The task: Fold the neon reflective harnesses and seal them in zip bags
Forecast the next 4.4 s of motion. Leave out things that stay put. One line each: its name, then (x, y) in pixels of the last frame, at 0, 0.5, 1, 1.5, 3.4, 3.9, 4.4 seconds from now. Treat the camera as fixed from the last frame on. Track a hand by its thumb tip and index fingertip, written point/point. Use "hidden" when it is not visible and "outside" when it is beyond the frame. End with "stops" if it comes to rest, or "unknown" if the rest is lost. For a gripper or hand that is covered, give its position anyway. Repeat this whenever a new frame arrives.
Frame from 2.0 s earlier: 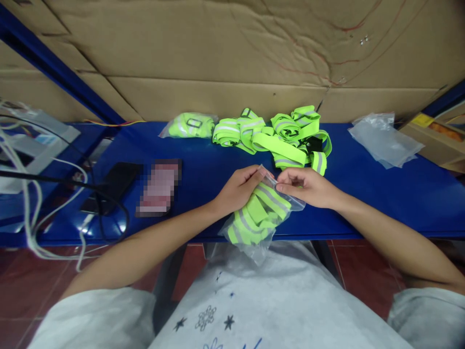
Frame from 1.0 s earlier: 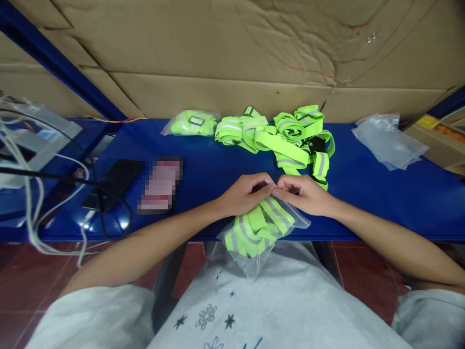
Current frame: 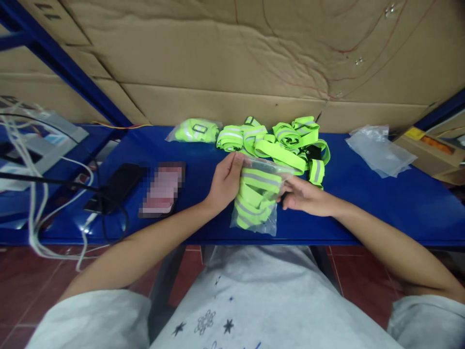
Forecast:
neon harness in clear zip bag: (258, 197) (356, 100) (346, 120) (337, 138) stops
neon reflective harness with black buckle: (299, 160) (299, 160) (299, 160) (294, 166) hidden (236, 145) (262, 195)
left hand: (245, 154)/(247, 169) (258, 161)/(263, 169) (265, 173)/(265, 183) (262, 173)/(264, 183) (268, 176)/(261, 150) (266, 173)/(266, 162) (263, 181)/(264, 168)
right hand: (283, 204)/(269, 185) (345, 127)/(359, 111) unknown

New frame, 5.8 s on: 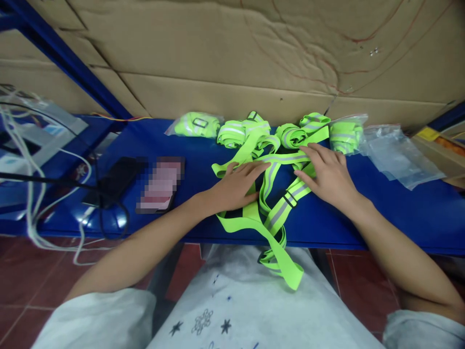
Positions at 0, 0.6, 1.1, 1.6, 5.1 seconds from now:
neon reflective harness with black buckle: (269, 199) (258, 214) (251, 230) (248, 226) (244, 163)
left hand: (256, 189)/(269, 165) (266, 182)/(272, 164) (263, 189)/(265, 179) (256, 183)/(266, 165) unknown
right hand: (298, 171)/(300, 149) (293, 186)/(285, 191) (286, 201)/(274, 195) (273, 189)/(271, 174) (371, 158)/(395, 134)

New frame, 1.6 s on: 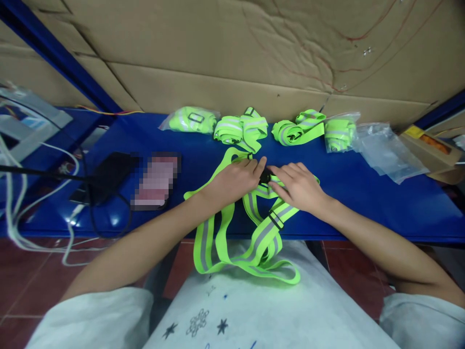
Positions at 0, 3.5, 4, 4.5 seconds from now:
neon reflective harness with black buckle: (247, 221) (242, 159) (244, 147) (255, 155)
right hand: (271, 184)/(269, 170) (365, 154)/(387, 130) (297, 159)/(294, 163) (309, 159)/(308, 166)

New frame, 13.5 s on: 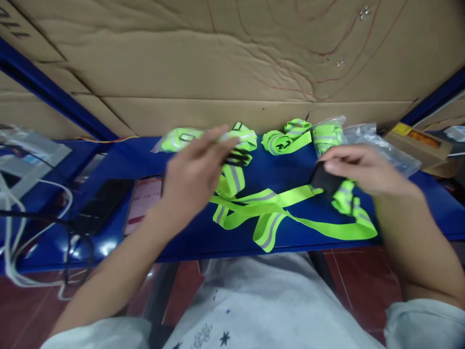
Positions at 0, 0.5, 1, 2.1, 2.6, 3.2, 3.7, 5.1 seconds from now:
neon reflective harness with black buckle: (270, 206) (275, 210) (274, 210) (277, 206) (278, 206) (278, 203) (281, 209) (284, 206)
left hand: (216, 157)/(234, 140) (249, 188)/(273, 171) (255, 194)/(276, 173) (262, 204)/(269, 174) (261, 196)/(252, 182) (227, 173)/(230, 168) (255, 205)/(260, 180) (250, 193)/(250, 143)
right hand: (330, 167)/(324, 169) (279, 189)/(282, 197) (272, 178)/(272, 169) (295, 165)/(288, 159) (303, 156)/(297, 148) (304, 148)/(301, 144) (305, 151)/(296, 147) (322, 157)/(304, 147)

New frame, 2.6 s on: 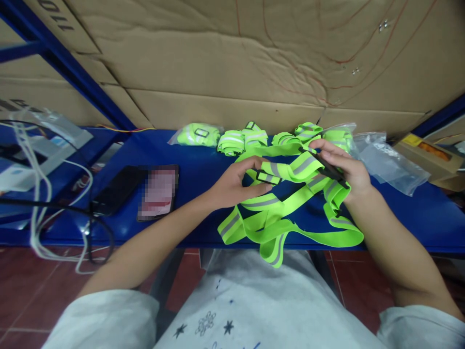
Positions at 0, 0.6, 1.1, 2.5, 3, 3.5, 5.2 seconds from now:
neon reflective harness with black buckle: (288, 202) (287, 200) (290, 205) (294, 201) (295, 207) (291, 207) (281, 210)
left hand: (273, 190)/(264, 177) (239, 168)/(243, 163) (265, 199)/(271, 176) (262, 187)/(266, 140) (294, 208)/(307, 147) (277, 194)/(288, 163) (265, 169)/(271, 152)
right hand: (317, 155)/(310, 148) (317, 148)/(314, 145) (318, 151)/(309, 147) (335, 157)/(318, 147) (328, 169)/(302, 159) (357, 182)/(302, 134) (306, 190)/(295, 179)

